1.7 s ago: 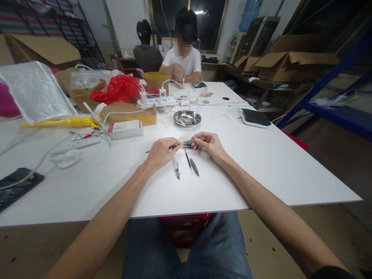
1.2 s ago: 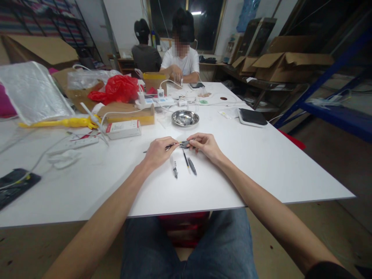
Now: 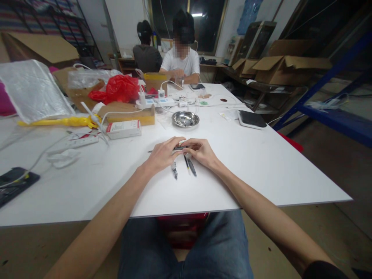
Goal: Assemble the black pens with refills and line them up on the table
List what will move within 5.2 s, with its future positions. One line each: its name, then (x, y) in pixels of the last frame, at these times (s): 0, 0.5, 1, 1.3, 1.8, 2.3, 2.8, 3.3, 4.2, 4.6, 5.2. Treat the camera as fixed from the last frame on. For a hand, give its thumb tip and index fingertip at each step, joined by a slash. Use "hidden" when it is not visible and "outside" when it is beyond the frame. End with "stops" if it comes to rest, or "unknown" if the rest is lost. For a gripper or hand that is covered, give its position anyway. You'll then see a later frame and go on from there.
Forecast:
black pen: (174, 149) (173, 146) (181, 146) stops
thin black ink refill: (187, 164) (187, 164) (187, 164) (187, 164) (187, 164) (187, 164) (187, 164) (187, 164) (187, 164) (187, 164) (187, 156)
left hand: (181, 151)/(185, 141) (184, 153)/(192, 132) (179, 146)/(178, 146) (179, 146)/(178, 148) (178, 145)/(177, 146) (178, 145)/(177, 148) (177, 146)/(176, 148) (176, 150)/(176, 150) (174, 150)/(173, 149) (175, 144)/(167, 153) (173, 157)/(165, 165)
right hand: (182, 149)/(181, 147) (186, 137)/(190, 153) (195, 134)/(196, 151) (187, 142)/(189, 148) (187, 144)/(187, 143) (188, 140)/(190, 148) (186, 143)/(193, 154) (187, 149)/(188, 147) (189, 150)/(188, 148) (182, 152)/(188, 157) (182, 155)/(184, 158)

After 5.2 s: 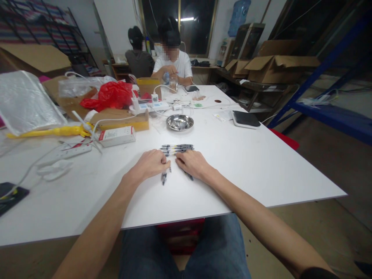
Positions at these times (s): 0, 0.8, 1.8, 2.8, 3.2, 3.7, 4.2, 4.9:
clear pen barrel with black clicker: (165, 174) (163, 156) (166, 156) (159, 153) (156, 153) (158, 154) (158, 155) (159, 157)
thin black ink refill: (180, 160) (179, 150) (174, 152) (169, 145) hidden hidden hidden hidden
small pen spring: hidden (170, 170) (170, 170) (169, 169) (179, 150) (178, 149) (176, 152) hidden
left hand: (167, 162)/(160, 170) (170, 154)/(169, 155) (173, 156)/(173, 156) (166, 147)/(168, 150) (167, 151)/(173, 152) (170, 152)/(175, 152) (170, 153)/(176, 152) (177, 154)/(177, 152)
right hand: (176, 159)/(179, 162) (189, 138)/(189, 143) (177, 148)/(181, 155) (169, 172)/(167, 169) (181, 151)/(178, 153) (179, 150)/(178, 151) (179, 151)/(178, 151) (179, 146)/(183, 157)

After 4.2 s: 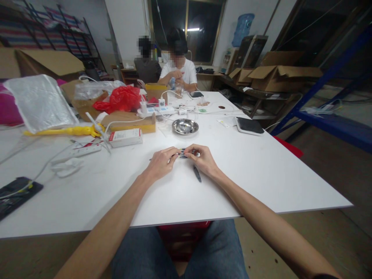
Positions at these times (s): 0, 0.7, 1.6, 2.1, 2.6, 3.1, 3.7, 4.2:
clear pen barrel with black clicker: (165, 157) (166, 159) (167, 161) (167, 162) (166, 160) (172, 161) (178, 156) (178, 157)
black tapered pen grip: (197, 174) (197, 174) (193, 162) (193, 161) (191, 155) (187, 160) (192, 155) (191, 156)
left hand: (177, 155)/(182, 155) (183, 156)/(183, 155) (182, 161)/(182, 164) (183, 161)/(183, 164) (182, 159)/(183, 162) (183, 163)/(188, 148) (183, 155)/(188, 140) (181, 157)/(179, 157)
right hand: (185, 153)/(184, 154) (186, 149)/(189, 160) (193, 165)/(190, 166) (193, 164)/(191, 166) (188, 157)/(186, 157) (182, 161)/(179, 159) (189, 145)/(188, 157) (187, 149)/(191, 158)

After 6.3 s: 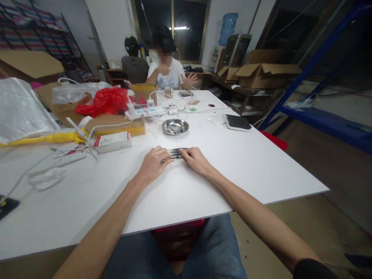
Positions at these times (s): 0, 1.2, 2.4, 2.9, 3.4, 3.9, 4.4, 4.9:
left hand: (175, 159)/(172, 160) (170, 162)/(168, 160) (168, 158)/(171, 154) (169, 158)/(173, 153) (170, 156)/(173, 153) (166, 151)/(168, 152) (166, 155)/(169, 159) (164, 157)/(165, 162)
right hand: (179, 149)/(185, 162) (179, 153)/(181, 157) (181, 157)/(175, 152) (182, 156)/(177, 152) (181, 154)/(176, 153) (181, 150)/(178, 151) (178, 153)/(178, 157) (175, 156)/(175, 153)

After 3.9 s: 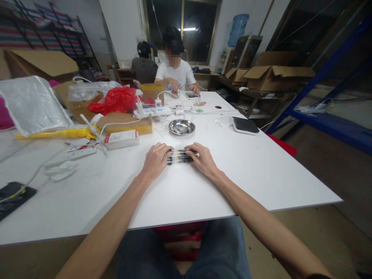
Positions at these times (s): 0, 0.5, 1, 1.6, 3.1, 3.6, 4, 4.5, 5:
clear pen barrel with black clicker: hidden hidden hidden (168, 158) (163, 152) (176, 160) (163, 171) (171, 184) (170, 183)
thin black ink refill: hidden hidden hidden hidden (175, 143) (183, 154) (184, 165) (184, 178) (180, 178)
black tapered pen grip: hidden hidden hidden (185, 155) (196, 146) (193, 148) (183, 168) (188, 170) (188, 169)
left hand: (171, 150)/(173, 151) (171, 154)/(174, 158) (169, 156)/(169, 161) (168, 156)/(169, 161) (169, 148)/(168, 155) (186, 156)/(184, 162) (170, 157)/(170, 156) (173, 169)/(175, 169) (174, 167)/(173, 171)
right hand: (186, 150)/(183, 150) (183, 152)/(183, 157) (180, 155)/(180, 153) (180, 158)/(179, 154) (192, 144)/(190, 148) (187, 147)/(186, 149) (181, 173)/(179, 176) (182, 175)/(180, 178) (179, 174)/(178, 177)

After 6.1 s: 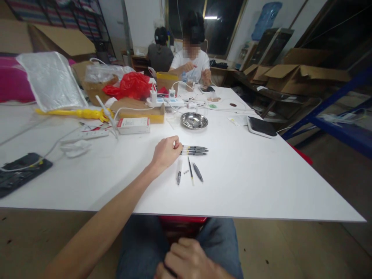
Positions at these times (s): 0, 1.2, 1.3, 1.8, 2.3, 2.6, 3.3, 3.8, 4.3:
left hand: (179, 146)/(176, 151) (175, 143)/(174, 148) (177, 142)/(175, 147) (179, 146)/(182, 145) stops
right hand: (162, 268)/(166, 271) (174, 230)/(169, 230) (190, 175)/(186, 180) (186, 145)/(184, 139) (193, 147)/(190, 146) (161, 270)/(156, 261) outside (192, 151)/(195, 149) (195, 155)/(196, 154)

